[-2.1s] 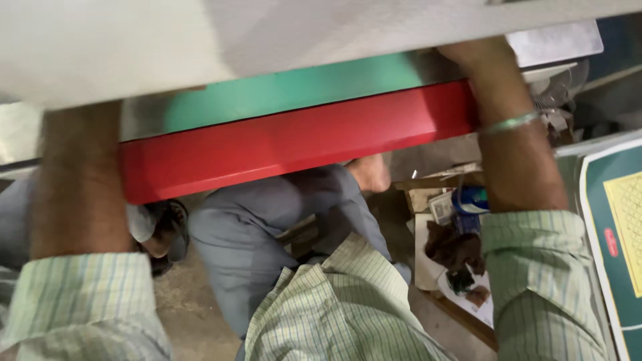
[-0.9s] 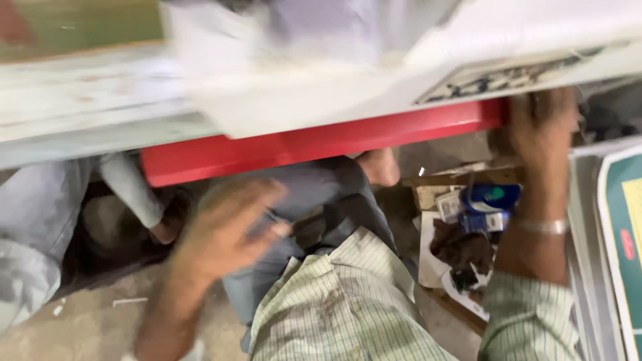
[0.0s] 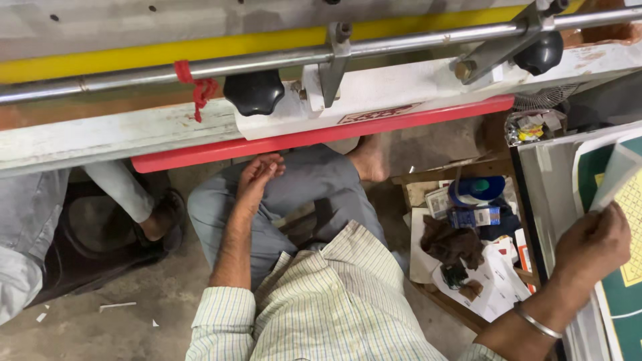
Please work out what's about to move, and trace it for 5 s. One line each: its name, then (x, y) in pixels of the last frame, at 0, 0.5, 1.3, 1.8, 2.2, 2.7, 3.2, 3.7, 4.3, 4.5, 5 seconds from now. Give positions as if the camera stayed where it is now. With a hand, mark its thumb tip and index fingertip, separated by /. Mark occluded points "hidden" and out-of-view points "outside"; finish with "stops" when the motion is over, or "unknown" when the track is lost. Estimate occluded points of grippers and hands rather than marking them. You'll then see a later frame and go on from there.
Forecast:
green and yellow printed sheet: (622, 216) hidden hidden hidden (576, 191) (489, 139) (392, 101) hidden hidden hidden hidden
green and yellow printed sheet: hidden hidden hidden hidden hidden (537, 238) (537, 238) (537, 238) (537, 238) (537, 238) (548, 220)
left hand: (274, 164)/(278, 155) (278, 160)/(281, 150) (281, 157)/(284, 149) (281, 159)/(284, 151) (296, 176)/(296, 166) (396, 157)/(406, 144) (224, 85)/(219, 85) (160, 101)/(150, 91) (205, 124)/(191, 110) (208, 135)/(196, 120) (290, 197)/(287, 193)
right hand: (597, 224)/(602, 209) (615, 223)/(613, 225) (583, 215)/(579, 223) (588, 210)/(591, 212) (584, 211)/(586, 214) (445, 111)/(448, 101) (435, 105)/(427, 94) (405, 61)/(414, 65) (449, 73)/(449, 65) (463, 72)/(465, 61) (532, 203)/(550, 206)

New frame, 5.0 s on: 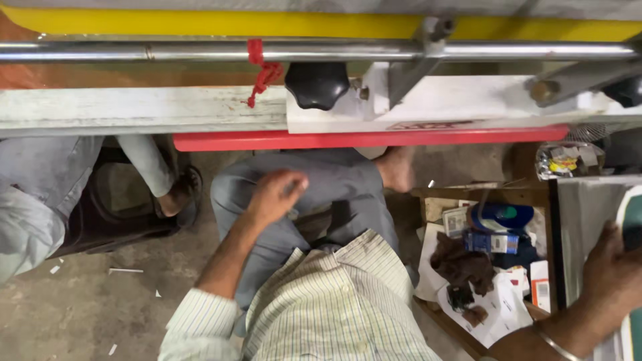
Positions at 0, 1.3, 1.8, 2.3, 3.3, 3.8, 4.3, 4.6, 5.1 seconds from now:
green and yellow printed sheet: (632, 261) outside (641, 273) (636, 270) (550, 59) hidden hidden hidden hidden
left hand: (307, 183)/(305, 178) (301, 161)/(302, 153) (301, 160)/(301, 154) (302, 164)/(302, 157) (338, 13)/(341, 6) (177, 16)/outside (215, 67)/(196, 49) (243, 152)/(232, 129) (330, 149)/(330, 144)
right hand: (607, 235)/(628, 243) (632, 273)/(641, 270) (632, 264)/outside (625, 266)/(625, 272) (536, 97)/(524, 80) (476, 33)/(476, 36) (516, 58)/(519, 61) (562, 91)/(567, 80) (589, 197)/(608, 190)

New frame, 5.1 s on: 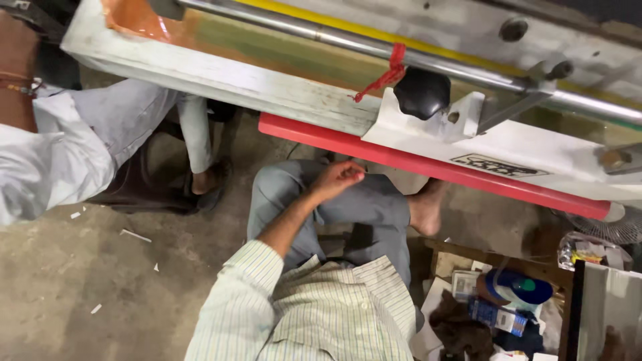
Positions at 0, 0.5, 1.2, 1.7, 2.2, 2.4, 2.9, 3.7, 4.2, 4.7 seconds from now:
green and yellow printed sheet: hidden hidden outside outside outside outside (633, 284) hidden hidden hidden
left hand: (366, 177)/(367, 172) (356, 162)/(360, 158) (345, 160)/(350, 154) (348, 164)/(352, 159) (349, 173)/(352, 164) (351, 192)/(353, 183) (450, 220)/(472, 209) (319, 39)/(316, 26) (307, 107)/(292, 93) (311, 133)/(307, 117)
right hand: (611, 292)/(632, 291) (612, 317)/(631, 321) outside outside outside outside (536, 195)/(545, 185) (507, 121)/(514, 113) (535, 146)/(541, 135) (537, 174)/(551, 160)

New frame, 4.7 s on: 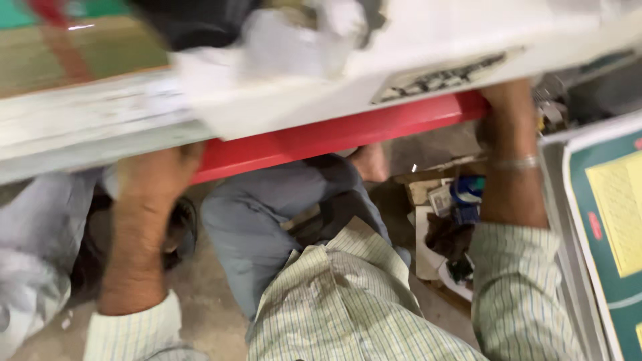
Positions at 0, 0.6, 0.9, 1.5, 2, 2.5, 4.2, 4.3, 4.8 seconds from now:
green and yellow printed sheet: (612, 231) (613, 219) (620, 202) (619, 206) (614, 205) (614, 202) (401, 76) hidden hidden
left hand: (207, 133)/(195, 118) (300, 167)/(300, 161) (281, 154)/(285, 147) stops
right hand: (464, 59)/(471, 38) (561, 196)/(594, 195) (592, 213)/(595, 204) (599, 209)/(603, 198) (581, 206)/(587, 196) (584, 209)/(591, 197) (410, 67)/(412, 58) (387, 59)/(394, 47) (411, 69)/(416, 56)

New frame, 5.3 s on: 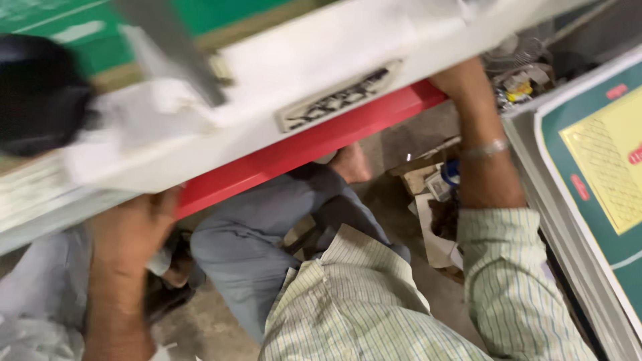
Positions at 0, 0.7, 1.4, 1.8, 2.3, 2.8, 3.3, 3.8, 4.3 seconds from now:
green and yellow printed sheet: (602, 180) (611, 179) (619, 175) (611, 170) (611, 167) (604, 140) (493, 129) (373, 99) hidden
left hand: (185, 184)/(168, 168) (275, 173)/(276, 169) (271, 177)/(272, 169) (269, 177)/(269, 168) (270, 176)/(271, 168) (281, 182)/(278, 173) (364, 167)/(370, 153) (249, 96)/(238, 83) (166, 133)/(161, 126)
right hand: (411, 55)/(416, 36) (553, 173)/(574, 159) (590, 165)/(590, 154) (564, 169)/(570, 154) (566, 167)/(574, 154) (582, 161)/(585, 152) (442, 96)/(440, 83) (390, 102)/(379, 92) unknown

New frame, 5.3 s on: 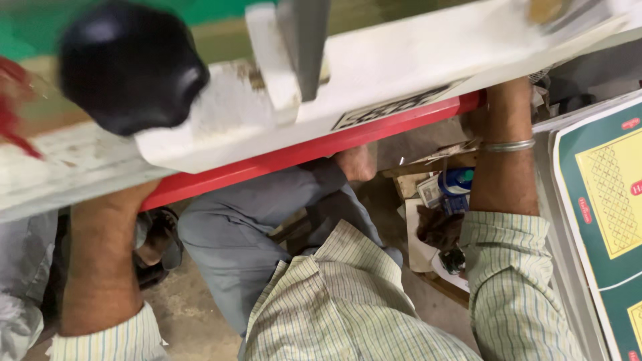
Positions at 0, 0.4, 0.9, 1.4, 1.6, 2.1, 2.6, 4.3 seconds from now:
green and yellow printed sheet: (606, 221) (606, 221) outside outside outside (600, 189) (599, 189) hidden
left hand: (179, 125)/(149, 98) (253, 249)/(236, 225) (256, 171)/(256, 161) (254, 169)/(253, 160) (254, 166)/(254, 155) (259, 160)/(258, 148) (260, 161)/(261, 150) (123, 41)/(96, 21)
right hand: (476, 17)/(479, 0) (488, 130)/(501, 113) (540, 202)/(576, 187) outside (591, 202)/(592, 199) (566, 197)/(576, 185) (568, 198)/(576, 185) (384, 0)/outside

